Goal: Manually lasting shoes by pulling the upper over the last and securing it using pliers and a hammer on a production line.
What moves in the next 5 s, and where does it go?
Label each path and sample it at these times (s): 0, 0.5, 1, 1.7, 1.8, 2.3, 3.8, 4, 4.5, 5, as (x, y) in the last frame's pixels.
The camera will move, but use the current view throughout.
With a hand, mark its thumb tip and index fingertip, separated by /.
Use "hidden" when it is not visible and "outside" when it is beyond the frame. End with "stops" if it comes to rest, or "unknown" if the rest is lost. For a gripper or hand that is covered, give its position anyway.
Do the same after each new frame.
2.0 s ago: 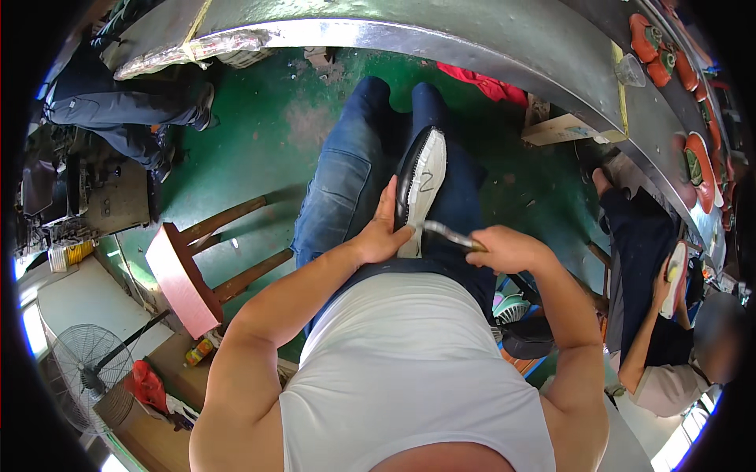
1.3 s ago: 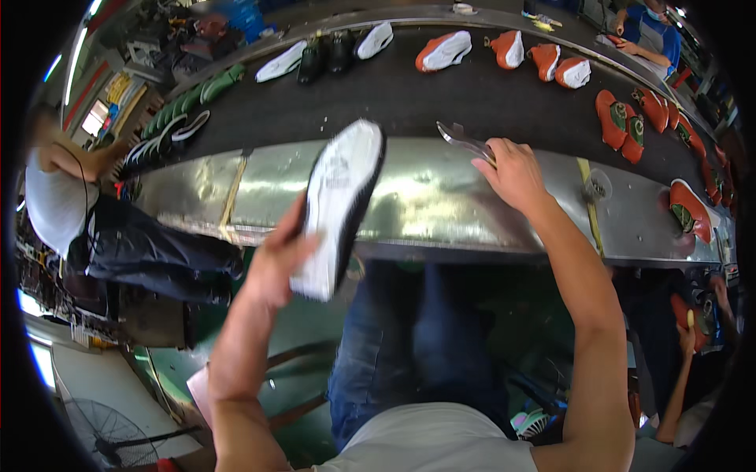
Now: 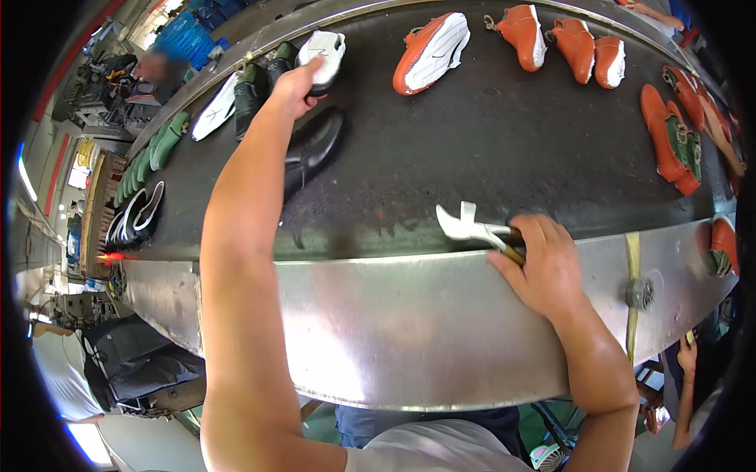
metal lasting pliers with hammer head: (482, 232) (475, 360) (475, 420) (471, 435) (476, 419) (508, 451) outside outside outside (429, 448)
black shoe with white insole: (320, 60) outside outside outside outside outside outside outside outside outside
left hand: (317, 57)/(319, 69) (376, 461)/(368, 426) (431, 462)/(428, 452) (465, 447)/(464, 424) (465, 445)/(465, 420) (439, 460)/(433, 425) outside outside outside (413, 469)/(382, 446)
right hand: (495, 256)/(516, 227) (476, 394)/(496, 365) (474, 449)/(482, 421) (485, 438)/(485, 433) (489, 429)/(492, 421) (496, 466)/(495, 454) outside outside outside outside/(426, 449)

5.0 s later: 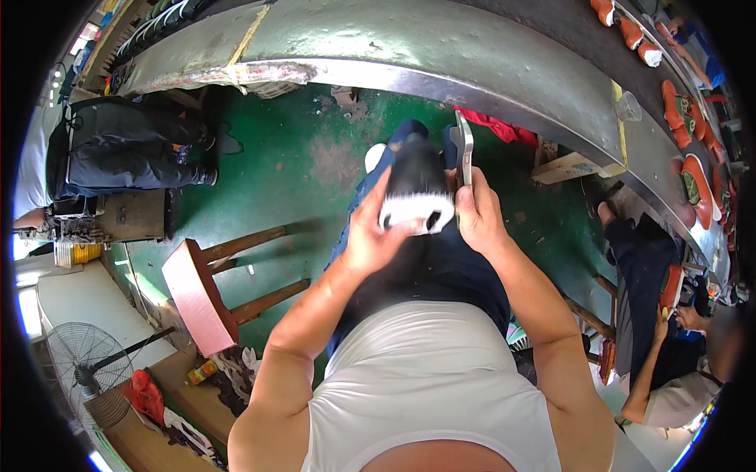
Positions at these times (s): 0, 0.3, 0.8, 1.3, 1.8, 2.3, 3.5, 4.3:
metal lasting pliers with hammer head: (464, 153) (470, 214) (478, 253) (452, 247) (489, 209) (466, 193) (448, 240) (479, 196)
black shoe with white insole: (417, 189) (435, 219) (442, 225) (445, 221) (427, 231) (427, 236) (438, 222) (437, 215)
left hand: (419, 227)/(395, 174) (418, 200)/(421, 202) (436, 253)/(423, 210) (442, 256)/(428, 212) (390, 241)/(430, 222) (401, 251)/(432, 238) (404, 209)/(423, 212) (434, 221)/(439, 190)
right hand: (446, 193)/(449, 180) (446, 235)/(451, 225) (493, 276)/(490, 258) (476, 266)/(476, 256) (528, 219)/(516, 189) (501, 181)/(497, 173) (464, 263)/(470, 253) (483, 226)/(487, 229)

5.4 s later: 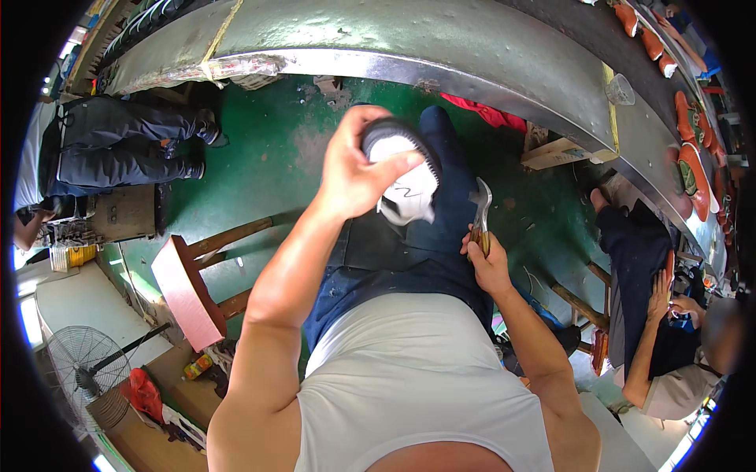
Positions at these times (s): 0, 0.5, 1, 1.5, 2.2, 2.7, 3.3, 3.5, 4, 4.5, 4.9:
metal lasting pliers with hammer head: (482, 215) (450, 229) (441, 207) (451, 231) (467, 207) (455, 250) (449, 269) (463, 250) (501, 123) (523, 20) (523, 35)
black shoe with white insole: (400, 172) (417, 215) (417, 216) (422, 216) (419, 218) (427, 217) (432, 212) (426, 212) (384, 174) outside outside
left hand: (414, 158)/(391, 115) (405, 210)/(399, 205) (402, 189)/(414, 191) (428, 192)/(423, 184) (436, 200)/(416, 186) (434, 215)/(414, 188) (421, 250)/(399, 203) (421, 249)/(396, 204) (362, 213)/(361, 173) outside outside
right hand: (471, 242)/(468, 231) (464, 258)/(460, 236) (457, 228)/(465, 229) (454, 245)/(442, 248) (477, 231)/(482, 235) (470, 269)/(468, 257) (479, 276)/(473, 267) (476, 268)/(475, 260) (507, 149)/(520, 132) (529, 39)/(545, 27) (529, 50)/(547, 36)

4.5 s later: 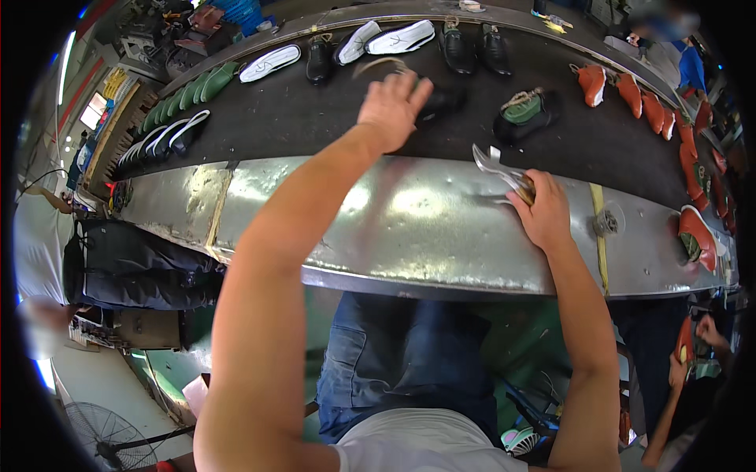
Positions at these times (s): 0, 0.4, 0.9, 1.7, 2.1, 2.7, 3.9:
metal lasting pliers with hammer head: (504, 173) (506, 190) (499, 182) (497, 365) (445, 395) (436, 369) (481, 379)
black shoe with white insole: (425, 100) (438, 112) stops
black shoe with white insole: (319, 59) (326, 58) (302, 77) (416, 390) (414, 387) (408, 383) (421, 372)
left hand: (411, 126)/(421, 86) (344, 86)/(331, 71) (273, 87)/(285, 90) (442, 377)/(432, 342) (414, 370)/(410, 335) (398, 362)/(405, 336) (419, 342)/(415, 324)
right hand: (512, 196)/(527, 174) (514, 207)/(531, 184) (509, 202)/(525, 181) (483, 391)/(491, 380) (446, 421)/(445, 413) (437, 388)/(441, 379) (475, 384)/(465, 385)

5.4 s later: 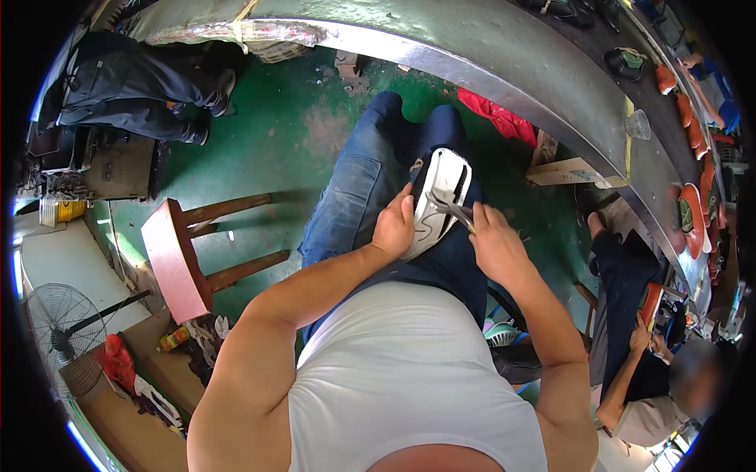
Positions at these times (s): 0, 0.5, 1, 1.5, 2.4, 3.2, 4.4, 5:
metal lasting pliers with hammer head: (454, 209) (474, 199) (492, 206) (494, 220) (444, 219) (480, 205) (450, 257) (450, 213)
left hand: (409, 198)/(408, 184) (425, 211)/(438, 184) (396, 235)/(407, 180) (453, 189)/(442, 174) (426, 193)/(424, 175) (435, 200)/(428, 171) (427, 226)/(418, 193) (427, 244)/(410, 200)
right hand: (470, 236)/(474, 211) (476, 219)/(480, 227) (486, 223)/(479, 221) (485, 250)/(484, 238) (445, 242)/(453, 244) (482, 214)/(469, 226) (464, 274)/(468, 266) (455, 232)/(467, 234)

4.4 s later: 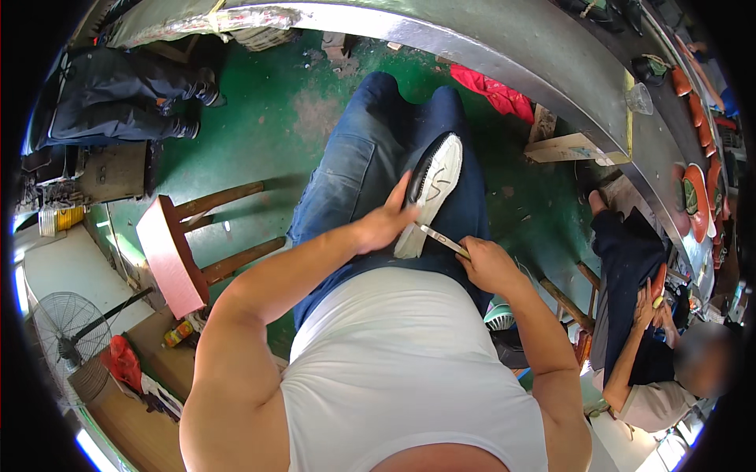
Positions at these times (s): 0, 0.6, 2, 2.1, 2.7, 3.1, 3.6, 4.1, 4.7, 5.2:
metal lasting pliers with hammer head: (444, 241) (441, 195) outside outside outside outside (507, 194) (439, 194) (447, 180) (465, 152)
black shoe with white insole: (430, 192) (424, 192) outside outside outside outside outside outside outside hidden
black shoe with white insole: hidden hidden outside outside outside (373, 153) (409, 180) (405, 203) (409, 193) (413, 186)
left hand: (418, 209)/(408, 175) (419, 227)/(400, 182) outside outside outside (346, 178)/(348, 137) (440, 144)/(444, 119) (407, 154)/(412, 127) (418, 140)/(423, 124) (409, 167)/(402, 143)
right hand: (459, 258)/(463, 249) (446, 215)/(460, 217) (536, 10)/(550, 10) (535, 14)/(550, 11) (527, 3)/(542, 5) (528, 6)/outside (487, 228)/(485, 219) (437, 223)/(430, 220) (455, 218)/(455, 211) (439, 177)/(459, 178)

